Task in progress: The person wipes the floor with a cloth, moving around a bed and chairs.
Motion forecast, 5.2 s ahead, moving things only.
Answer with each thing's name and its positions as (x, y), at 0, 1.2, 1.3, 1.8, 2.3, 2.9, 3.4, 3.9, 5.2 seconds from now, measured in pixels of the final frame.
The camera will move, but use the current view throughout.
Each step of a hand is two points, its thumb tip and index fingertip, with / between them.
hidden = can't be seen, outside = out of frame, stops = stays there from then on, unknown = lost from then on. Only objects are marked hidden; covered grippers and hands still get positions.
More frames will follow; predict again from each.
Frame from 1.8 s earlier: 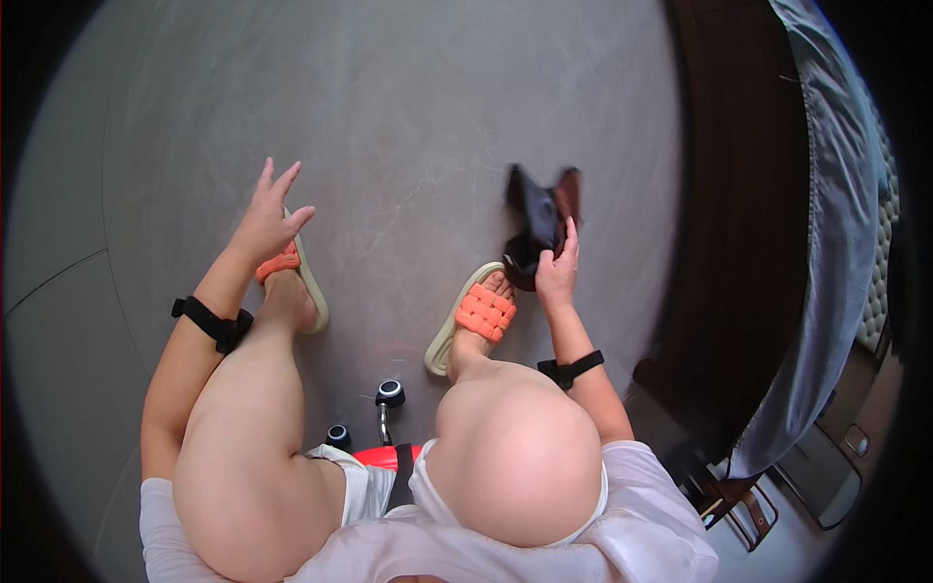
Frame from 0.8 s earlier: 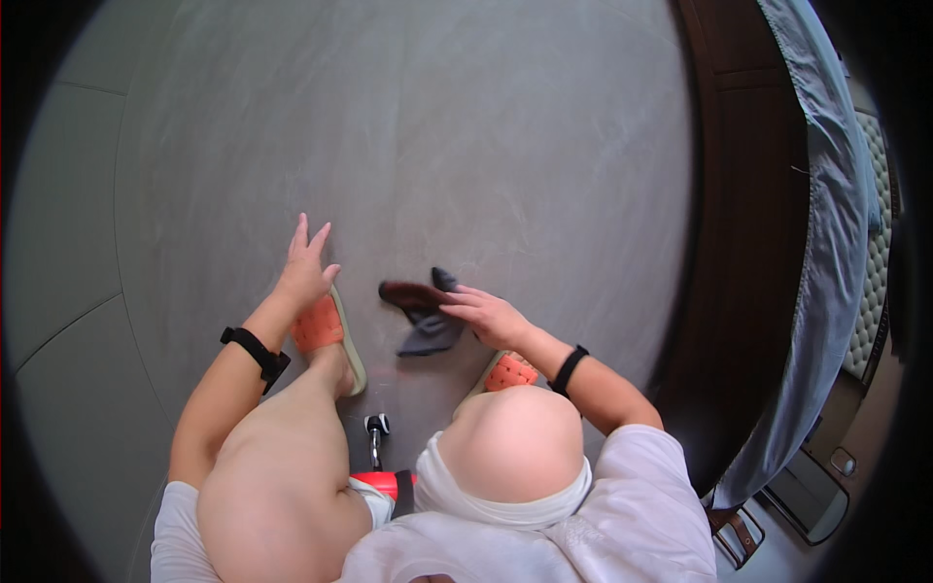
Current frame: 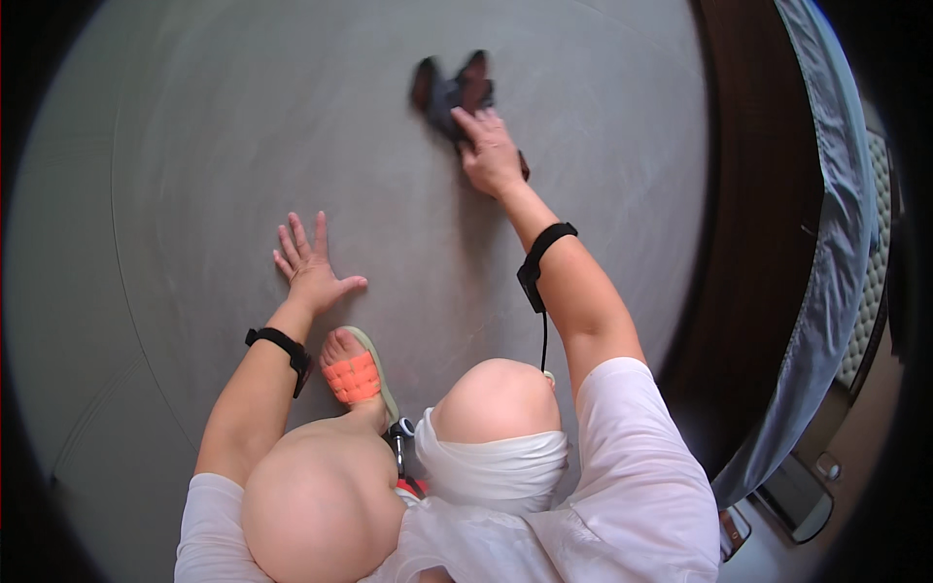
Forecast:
dark brown and grey cloth: (456, 102) (475, 258) (464, 256) (268, 237) (423, 130) (423, 328) (361, 193) (466, 332) (472, 342)
left hand: (360, 281)/(318, 208) (447, 275)/(483, 244) (437, 257)/(471, 236) (274, 228)/(243, 203) (412, 139)/(440, 103) (388, 328)/(427, 313) (348, 198)/(364, 154) (423, 348)/(468, 330) (368, 338)/(373, 291)
right hand: (464, 140)/(459, 108) (523, 289)/(553, 254) (515, 296)/(547, 256) (517, 309)/(554, 261) (512, 312)/(553, 263) (511, 311)/(553, 263) (508, 310)/(551, 261) (509, 298)/(548, 256) (479, 342)/(468, 319)

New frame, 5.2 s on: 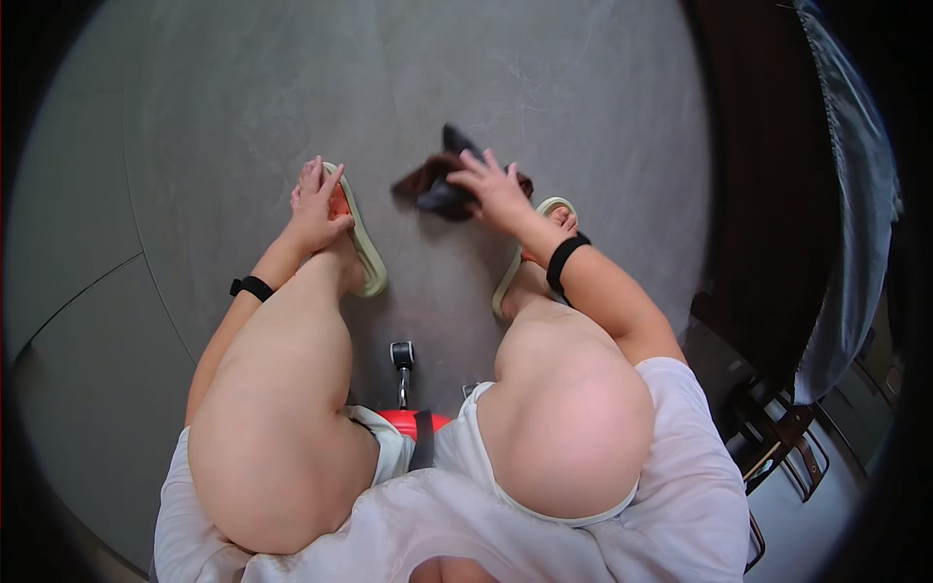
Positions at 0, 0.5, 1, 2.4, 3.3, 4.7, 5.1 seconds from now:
dark brown and grey cloth: (453, 182) (449, 228) (450, 242) stops
left hand: (347, 216)/(342, 162) (305, 202)/(282, 167) (305, 312)/(287, 292) unknown
right hand: (473, 201)/(452, 173) (478, 241)/(448, 215) (562, 320)/(584, 302) outside (619, 485)/(649, 444) (442, 510)/(434, 505) (464, 535)/(454, 531)

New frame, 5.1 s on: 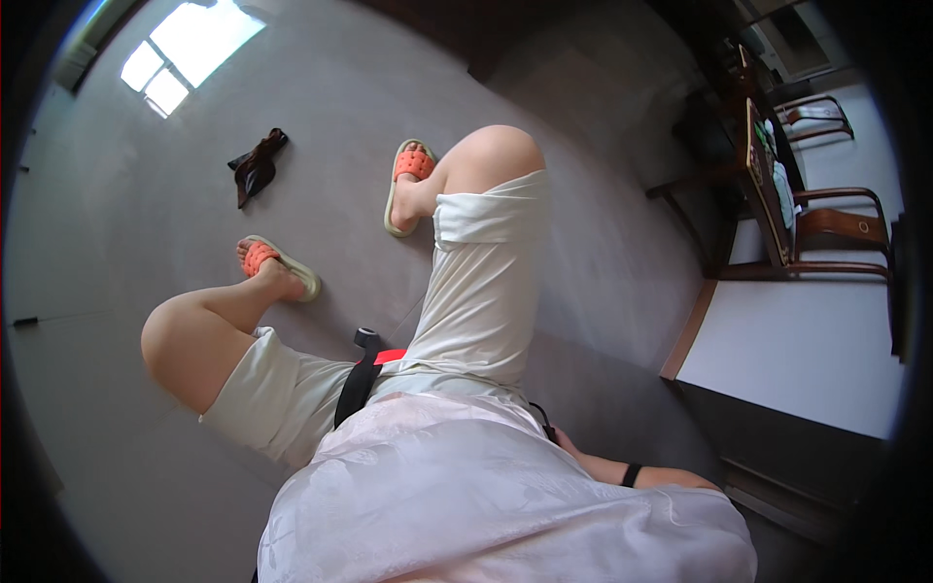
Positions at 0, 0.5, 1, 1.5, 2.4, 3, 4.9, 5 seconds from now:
black cable: (531, 260) (531, 260) (531, 260) (531, 260) (569, 526) (610, 468) (492, 291) (492, 287)
left hand: (241, 465)/(239, 460) (243, 465)/(244, 463) (315, 349)/(314, 346) (509, 415)/(507, 412) (516, 408)/(517, 407) (521, 408)/(517, 405) (534, 291)/(539, 291) (533, 293)/(538, 291)
right hand: (541, 421)/(527, 427) (545, 393)/(537, 418) (647, 61)/(640, 67) (600, 253)/(599, 240) (524, 473)/(496, 503) (552, 514)/(545, 501) (504, 555)/(498, 551) (515, 547)/(510, 544)

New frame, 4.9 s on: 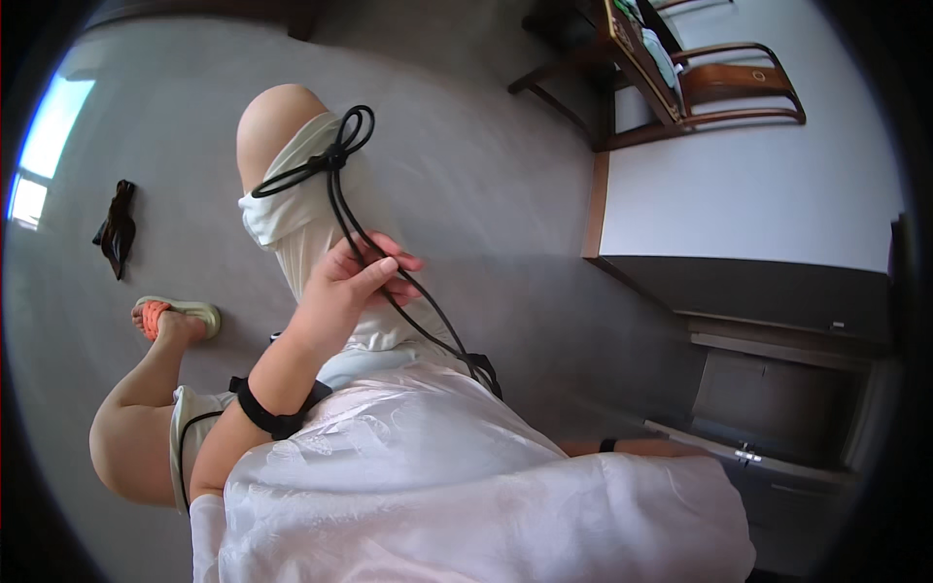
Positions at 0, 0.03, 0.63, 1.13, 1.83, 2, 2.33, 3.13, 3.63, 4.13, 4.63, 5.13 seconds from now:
dark brown and grey cloth: (117, 229) (117, 229) (117, 229) (117, 229) (117, 229) (117, 229) (117, 229) (117, 229) (117, 229) (117, 229) (118, 228) (132, 147)
black cable: (364, 255) (361, 250) (337, 267) (392, 282) (489, 350) (530, 401) (531, 361) (474, 325) (248, 324) (309, 252) stops
left hand: (395, 250)/(401, 247) (393, 254)/(399, 249) (350, 276)/(366, 254) (436, 304)/(448, 262) (484, 404)/(500, 390) (458, 402)/(473, 390) (478, 379)/(494, 353) (513, 381)/(514, 381) (178, 313)/(187, 310) unknown
right hand: (497, 498)/(491, 495) (504, 487)/(499, 484) (555, 357)/(557, 365) (569, 298)/(572, 302) (576, 342)/(586, 347) (623, 298)/(633, 304) (607, 183)/(620, 189) (440, 27)/(464, 25) (90, 224)/(112, 182) (128, 227)/(111, 210) (122, 218)/(113, 216) (139, 164)/(130, 147)

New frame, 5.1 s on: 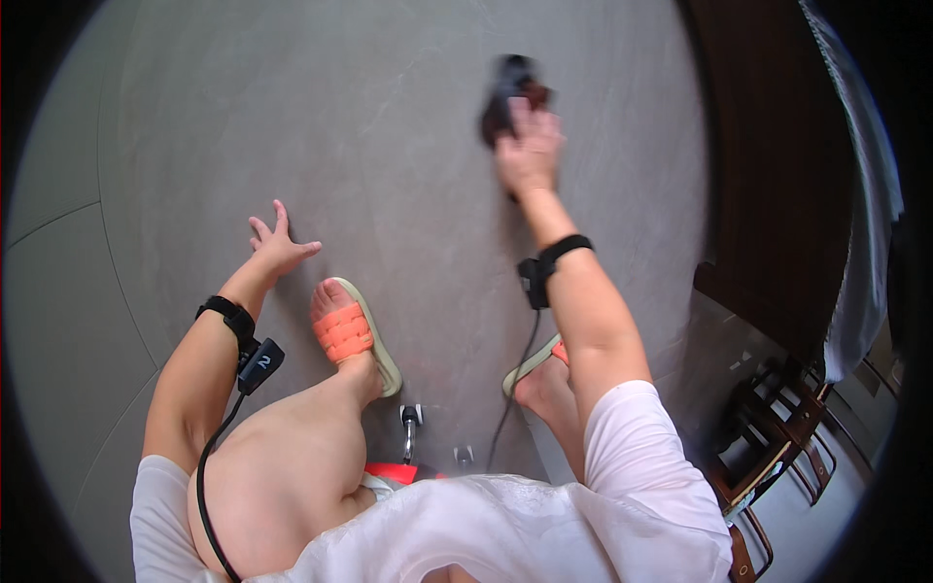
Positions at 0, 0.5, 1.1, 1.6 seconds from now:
dark brown and grey cloth: (515, 109) (460, 241) (341, 189) (598, 157)
left hand: (311, 246)/(272, 197) (309, 252)/(271, 200) (311, 249)/(282, 214) (311, 254)/(291, 222)
right hand: (497, 136)/(512, 104) (503, 240)/(477, 220) (370, 205)/(346, 198) (624, 184)/(617, 149)

